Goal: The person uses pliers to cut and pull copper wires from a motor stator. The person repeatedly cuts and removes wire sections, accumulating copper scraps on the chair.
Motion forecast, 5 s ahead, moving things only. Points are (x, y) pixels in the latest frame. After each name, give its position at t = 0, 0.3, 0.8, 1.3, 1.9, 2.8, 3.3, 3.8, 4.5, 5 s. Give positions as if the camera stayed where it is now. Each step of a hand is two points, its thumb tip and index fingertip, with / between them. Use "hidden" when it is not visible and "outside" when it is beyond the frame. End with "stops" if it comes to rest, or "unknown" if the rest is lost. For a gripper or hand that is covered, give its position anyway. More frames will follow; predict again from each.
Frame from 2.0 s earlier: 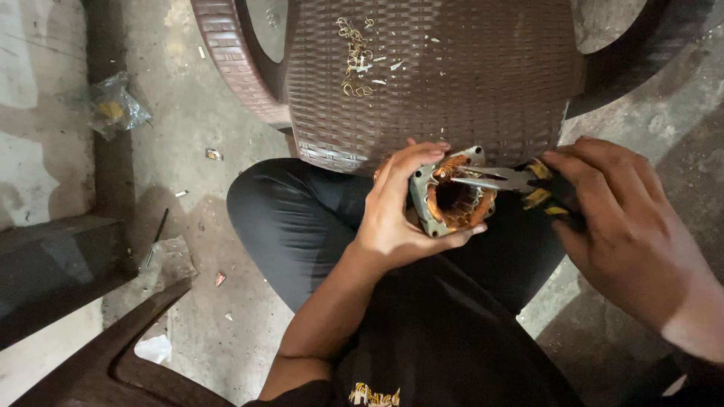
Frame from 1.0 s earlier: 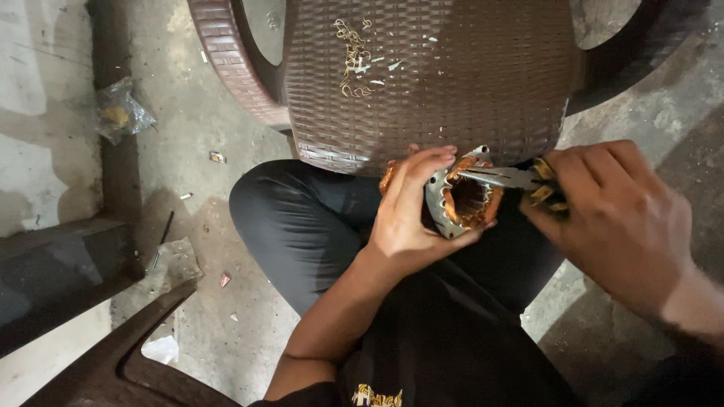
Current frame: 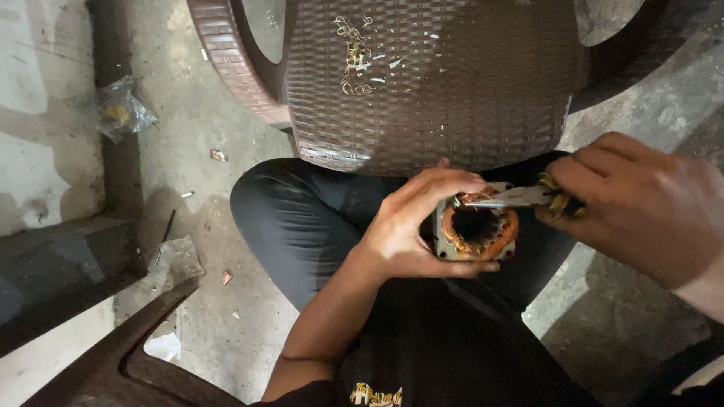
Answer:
motor stator with copper windings: (475, 224) (476, 225) (479, 227) (484, 230) (486, 244) (474, 252) (471, 218) (470, 211) (465, 222) (477, 288)
needle-nose pliers with black and yellow handles: (541, 197) (543, 199) (542, 203) (553, 212) (560, 228) (560, 248) (523, 262) (504, 269) (526, 265) (562, 310)
left hand: (485, 266)/(479, 183) (486, 270)/(476, 181) (486, 266)/(478, 186) (491, 272)/(478, 183) (485, 295)/(476, 200) (467, 301)/(466, 216) (480, 257)/(451, 209) (477, 237)/(457, 209) (472, 263)/(457, 201) (462, 327)/(483, 251)
right hand: (542, 217)/(563, 177) (546, 218)/(568, 178) (546, 220)/(564, 181) (542, 229)/(553, 204) (542, 254)/(549, 250) (569, 278)/(550, 246) (552, 297)/(534, 270) (519, 294)/(486, 277) (542, 309)/(516, 291) (630, 356)/(536, 313)

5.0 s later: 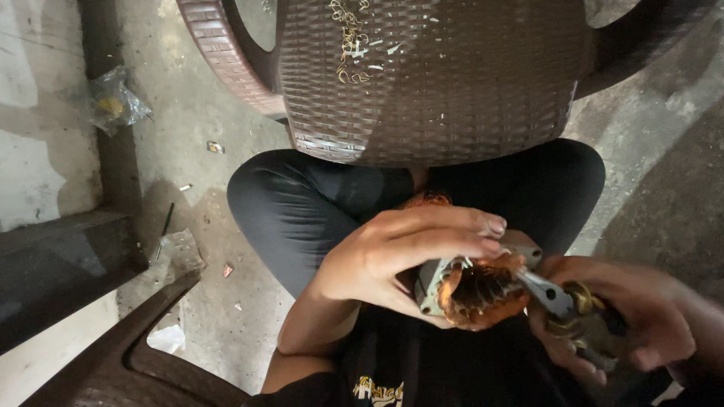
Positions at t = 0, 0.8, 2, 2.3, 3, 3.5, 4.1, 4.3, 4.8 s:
motor stator with copper windings: (477, 285) (465, 250) (471, 196) (471, 194) (463, 188) (466, 209) (467, 224) (467, 223) (466, 202)
needle-nose pliers with black and yellow handles: (566, 305) (532, 276) (534, 190) (529, 188) (506, 187) (516, 187) (526, 199) (525, 198) (533, 192)
left hand: (461, 324)/(484, 248) (462, 298)/(469, 203) (491, 231)/(453, 154) (491, 227)/(453, 152) (481, 214)/(451, 150) (481, 246)/(459, 163) (475, 275)/(466, 183) (474, 272)/(464, 177) (484, 244)/(464, 158)
right hand: (636, 353)/(539, 308) (565, 321)/(527, 328) (547, 214)/(576, 169) (537, 207)/(571, 159) (528, 200)/(546, 155) (514, 200)/(553, 176) (533, 191)/(552, 169) (534, 198)/(553, 172) (553, 222)/(555, 161)

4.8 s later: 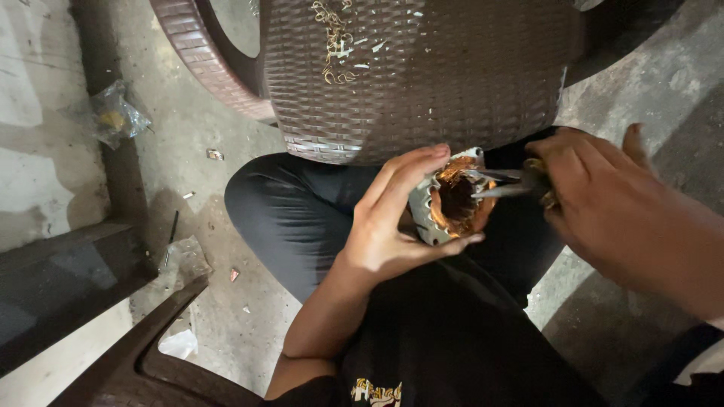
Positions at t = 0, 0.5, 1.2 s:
needle-nose pliers with black and yellow handles: (525, 183) (507, 178) (501, 179)
left hand: (473, 240)/(444, 155) (479, 217)/(443, 152) (478, 215)/(444, 152)
right hand: (546, 213)/(544, 151) (524, 207)/(532, 158) (517, 214)/(528, 168)

